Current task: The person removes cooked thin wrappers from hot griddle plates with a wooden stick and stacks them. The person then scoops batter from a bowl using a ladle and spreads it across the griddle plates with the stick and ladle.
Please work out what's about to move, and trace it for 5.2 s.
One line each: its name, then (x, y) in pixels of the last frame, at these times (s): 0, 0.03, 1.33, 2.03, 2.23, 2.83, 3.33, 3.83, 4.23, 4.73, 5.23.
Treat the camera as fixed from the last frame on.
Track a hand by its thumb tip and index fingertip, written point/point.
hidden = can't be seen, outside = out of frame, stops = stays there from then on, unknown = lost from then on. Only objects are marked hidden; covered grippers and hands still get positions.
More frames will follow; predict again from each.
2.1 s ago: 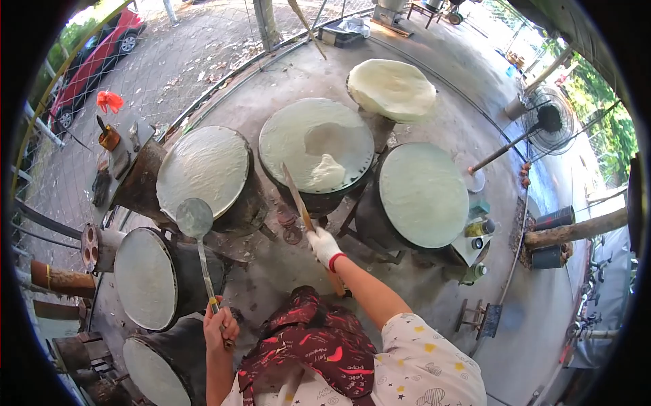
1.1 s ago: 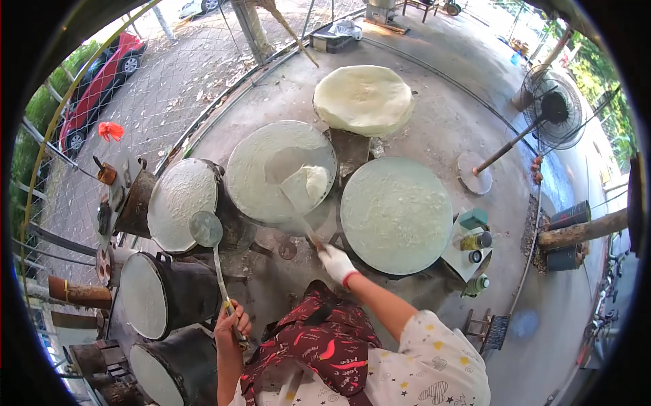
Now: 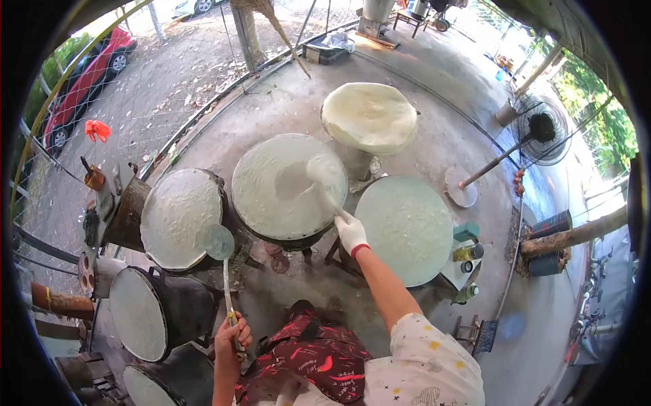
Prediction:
long-handled metal ladle: (226, 284) (225, 286) (250, 274) (255, 257) (263, 240) (260, 264) (180, 336) (145, 386) (145, 391) (146, 392) (148, 398)
flat wooden stick: (338, 210) (341, 209) (330, 199) (320, 216) (333, 230) (304, 244) (227, 252) (143, 266) (131, 272) (138, 273) (111, 263)
thin round wrapper: (137, 314) (137, 314) (137, 314) (137, 314) (137, 314) (137, 314) (137, 314) (137, 314) (137, 320) (139, 318) (117, 316)
left hand: (238, 324)/(238, 314) (237, 324)/(237, 315) (260, 315)/(259, 306) (267, 284)/(264, 284) (279, 267)/(275, 268) (269, 285)/(270, 288) (201, 353)/(201, 351) (160, 393)/(159, 390) (158, 397)/(157, 395) (159, 399)/(158, 396) (161, 404)/(160, 401)
right hand: (336, 215)/(336, 207) (338, 215)/(337, 208) (331, 210)/(331, 203) (329, 223)/(325, 220) (333, 251)/(330, 245) (321, 249)/(317, 241) (234, 272)/(236, 272) (144, 274)/(151, 268) (133, 279)/(138, 276) (140, 282)/(144, 280) (122, 291)/(125, 292)

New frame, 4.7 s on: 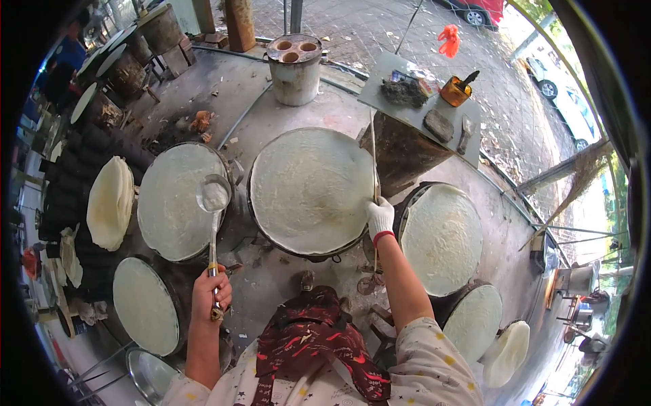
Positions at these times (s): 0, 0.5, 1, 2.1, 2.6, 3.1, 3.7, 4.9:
long-handled metal ladle: (214, 244) (204, 244) (261, 234) (297, 242) (282, 227) (313, 229) (410, 284) (431, 348)
flat wooden stick: (376, 191) (409, 180) (459, 246) (407, 198) (432, 198) (534, 270) (545, 353) (495, 367)
thin round wrapper: (311, 190) (324, 180) (413, 216) (449, 241) (456, 245) hidden hidden hidden
thin round wrapper: (442, 240) (442, 240) (442, 240) hidden (450, 246) (494, 269) (524, 356) (510, 355)
left hand: (220, 274)/(221, 269) (210, 275)/(212, 269) (256, 262)/(262, 256) (296, 278)/(298, 271) (281, 262)/(284, 255) (308, 264)/(310, 257) (395, 309)/(397, 302) (416, 375)/(418, 366)
right hand: (367, 196)/(367, 196) (371, 197)/(369, 198) (445, 247)/(441, 246) (407, 206)/(409, 202) (438, 213)/(439, 209) (515, 276)/(518, 276) (563, 342)/(562, 347) (493, 362)/(493, 361)

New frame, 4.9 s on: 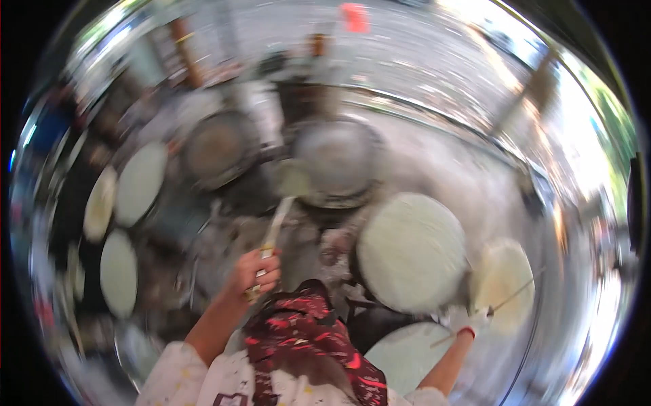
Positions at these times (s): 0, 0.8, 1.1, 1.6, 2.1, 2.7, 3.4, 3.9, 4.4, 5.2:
long-handled metal ladle: (278, 223) (163, 374) (180, 385) (171, 377) (114, 389) (112, 385) (108, 317) (196, 220) (314, 127) (345, 133)
flat wooden stick: (491, 311) (150, 339) (160, 348) (162, 352) (106, 361) (116, 357) (140, 287) (257, 221) (342, 221) (359, 204)
left hand: (268, 259)/(275, 252) (172, 377)/(174, 377) (190, 386)/(192, 387) (181, 378)/(182, 379) (125, 394)/(127, 395) (118, 388)/(121, 391) (123, 339)/(123, 338) (193, 237)/(191, 239) (290, 162)/(293, 160) (312, 145)/(319, 140)
right hand: (485, 304)/(487, 303) (154, 335)/(156, 332) (159, 346)/(163, 343) (161, 349)/(164, 346) (105, 359)/(109, 359) (116, 356)/(120, 356) (148, 295)/(149, 291) (261, 236)/(263, 225) (338, 242)/(351, 231) (348, 203)/(354, 202)

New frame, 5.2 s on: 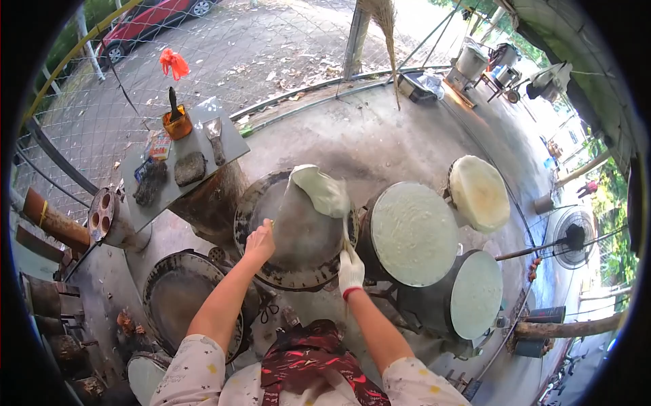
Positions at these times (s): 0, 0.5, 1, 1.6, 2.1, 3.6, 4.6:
long-handled metal ladle: (282, 201) (255, 209) (236, 232) (231, 263) (206, 249) (280, 312) (184, 362)
flat wooden stick: (347, 244) (308, 234) (327, 234) (296, 232) (312, 230) (324, 243) (271, 293)
left hand: (265, 237)/(265, 227) (249, 240)/(245, 230) (220, 273)/(223, 249) (231, 304)/(226, 290) (236, 297)/(238, 292) (300, 355)/(289, 348) (219, 401)/(215, 394)
right hand: (340, 252)/(340, 245) (316, 245)/(317, 237) (327, 244)/(326, 238) (310, 238)/(305, 233) (324, 231)/(320, 228) (335, 242)/(329, 241) (274, 305)/(276, 300)

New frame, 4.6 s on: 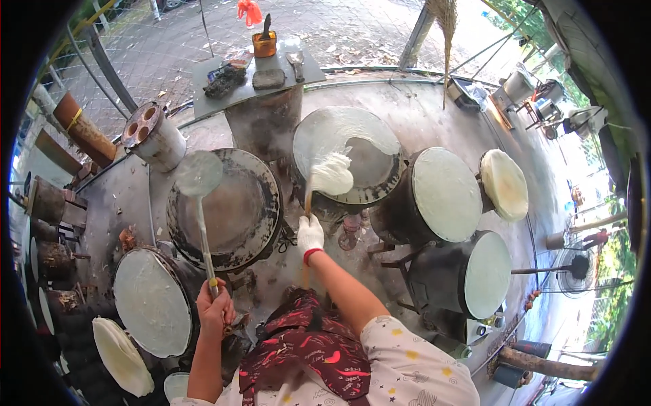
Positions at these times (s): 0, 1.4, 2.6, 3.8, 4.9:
long-handled metal ladle: (204, 235) (340, 243) (315, 231) (347, 191) (238, 192)
flat wooden stick: (307, 208) (380, 219) (392, 190) (360, 205) (300, 200)
left hand: (225, 294)/(223, 284) (359, 295)/(353, 281) (324, 275)/(320, 265) (357, 213)/(354, 215) (247, 228)/(239, 224)
right hand: (308, 218)/(309, 218) (388, 222)/(385, 221) (386, 197)/(385, 191) (372, 218)/(365, 213) (305, 216)/(304, 204)

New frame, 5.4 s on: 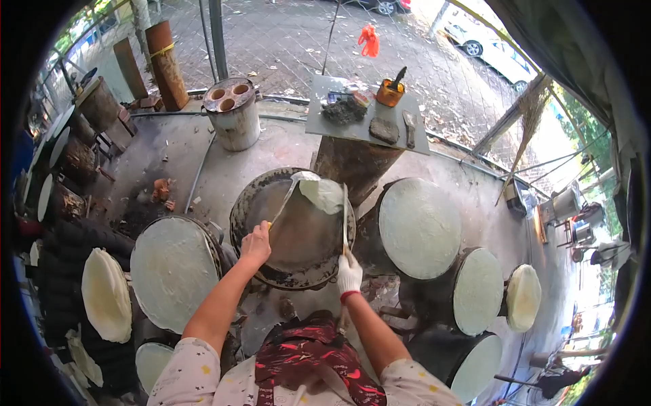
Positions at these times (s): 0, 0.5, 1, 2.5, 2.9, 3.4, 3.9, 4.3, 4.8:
long-handled metal ladle: (282, 206) (258, 212) (238, 224) (206, 320) (221, 339) (225, 345) (202, 374) (194, 386) (205, 388)
flat wooden stick: (345, 247) (310, 226) (316, 228) (308, 201) (326, 207) (325, 247) (271, 302) (278, 293) (306, 295)
left hand: (265, 237)/(263, 228) (239, 245)/(244, 223) (216, 265)/(219, 243) (243, 343)/(237, 336) (260, 359)/(253, 352) (257, 369)/(254, 361) (228, 403)/(225, 392) outside/(215, 405) outside
right hand: (337, 254)/(340, 248) (316, 237)/(317, 231) (314, 234)/(316, 226) (318, 210)/(316, 213) (329, 214)/(327, 217) (339, 246)/(331, 244) (273, 303)/(269, 302) (273, 301)/(275, 296) (302, 302)/(299, 302)

